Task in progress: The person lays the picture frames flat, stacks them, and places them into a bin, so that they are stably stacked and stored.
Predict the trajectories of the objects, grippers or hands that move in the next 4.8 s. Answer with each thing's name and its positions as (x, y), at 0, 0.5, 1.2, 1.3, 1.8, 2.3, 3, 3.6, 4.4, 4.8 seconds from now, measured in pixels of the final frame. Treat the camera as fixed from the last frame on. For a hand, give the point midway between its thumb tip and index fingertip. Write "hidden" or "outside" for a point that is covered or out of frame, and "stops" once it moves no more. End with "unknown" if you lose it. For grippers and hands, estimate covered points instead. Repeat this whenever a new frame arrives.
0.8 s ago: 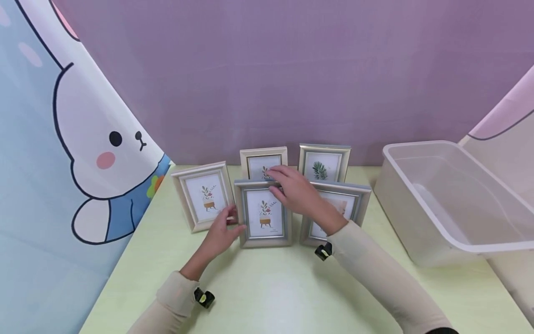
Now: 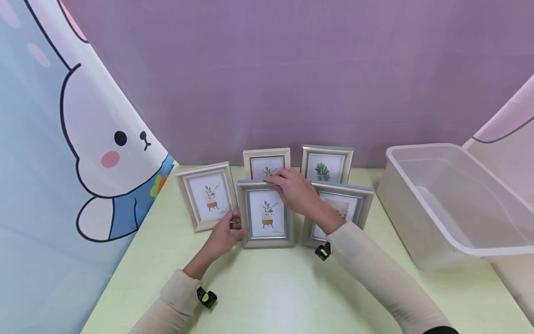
silver picture frame with potted plant print: (267, 214) (266, 211) (265, 213) (265, 214) (264, 220) (267, 223) (269, 226) (276, 226) (277, 226) (276, 230)
left hand: (242, 225) (241, 223) (236, 216) (235, 215) (235, 209) (244, 205) (254, 204) (247, 207) (237, 198) (237, 200)
right hand: (267, 183) (267, 180) (278, 187) (280, 190) (289, 207) (299, 223) (302, 233) (309, 232) stops

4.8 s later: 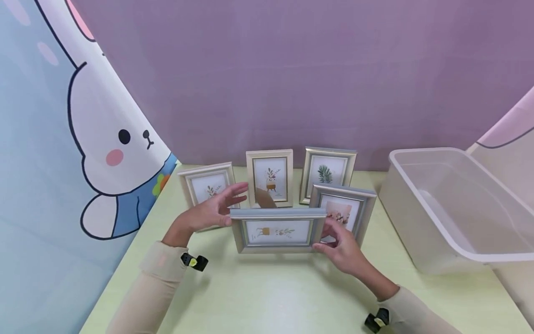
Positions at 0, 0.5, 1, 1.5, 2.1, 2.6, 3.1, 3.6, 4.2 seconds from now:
silver picture frame with potted plant print: (278, 231) (277, 233) (281, 232) (281, 230) (281, 232) (280, 234) (276, 242) (268, 255) (266, 271)
left hand: (240, 200) (239, 200) (243, 198) (244, 202) (245, 211) (244, 215) (241, 216) (237, 225) (236, 242)
right hand: (313, 237) (312, 238) (316, 240) (316, 238) (316, 239) (314, 242) (314, 243) (306, 252) (301, 263)

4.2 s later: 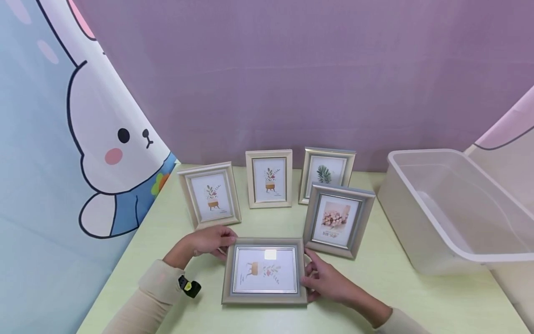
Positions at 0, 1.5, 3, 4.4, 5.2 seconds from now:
left hand: (235, 242) (238, 246) (262, 227) (308, 230) (308, 225)
right hand: (300, 263) (298, 269) (312, 238) (327, 186) (333, 182)

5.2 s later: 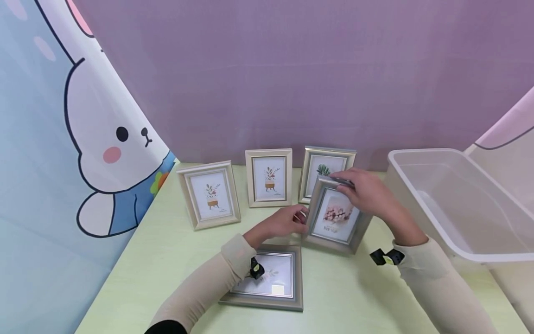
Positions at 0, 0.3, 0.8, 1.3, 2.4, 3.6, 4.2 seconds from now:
silver picture frame with pink flower print: (337, 215) (334, 213) (328, 209) (315, 211) (297, 216) (302, 213) (302, 213)
left hand: (308, 224) (304, 219) (295, 207) (288, 198) (282, 200) (267, 192) (270, 184)
right hand: (333, 182) (338, 180) (345, 182) (344, 189) (333, 209) (340, 207) (342, 208)

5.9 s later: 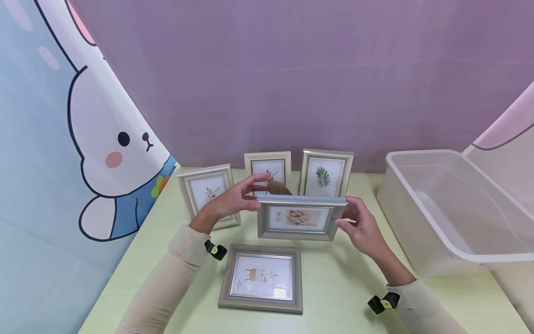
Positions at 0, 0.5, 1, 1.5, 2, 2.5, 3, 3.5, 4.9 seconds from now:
silver picture frame with pink flower print: (299, 218) (299, 215) (298, 217) (288, 229) (276, 243) (265, 258) (261, 270) stops
left hand: (266, 189) (264, 192) (263, 195) (256, 199) (246, 208) (235, 224) (232, 239) (233, 242) (220, 225)
right hand: (337, 211) (337, 211) (336, 213) (325, 220) (313, 231) (300, 244) (295, 254) (295, 255) (293, 225)

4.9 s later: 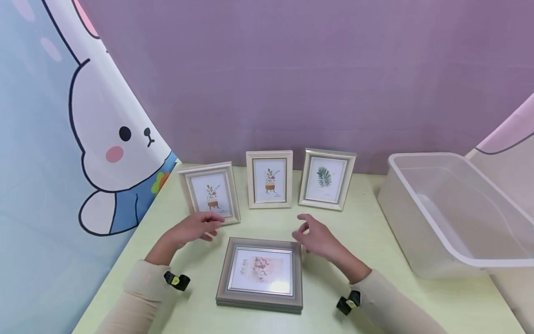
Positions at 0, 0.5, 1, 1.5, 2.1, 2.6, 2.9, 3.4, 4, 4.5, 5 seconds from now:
cream picture frame with potted plant print: (211, 196) (211, 196) (211, 196) (211, 196) (210, 195) (210, 194) (210, 188) (217, 185) (230, 186) (244, 191) (257, 196)
left hand: (220, 222) (185, 200) (182, 206) (191, 210) (192, 211) (190, 208) (189, 203) (190, 196) (199, 186) (215, 181) (235, 179)
right hand: (293, 224) (274, 177) (236, 155) (219, 153) (217, 163) (217, 162) (218, 155) (232, 156) (258, 171) (277, 184) (289, 202)

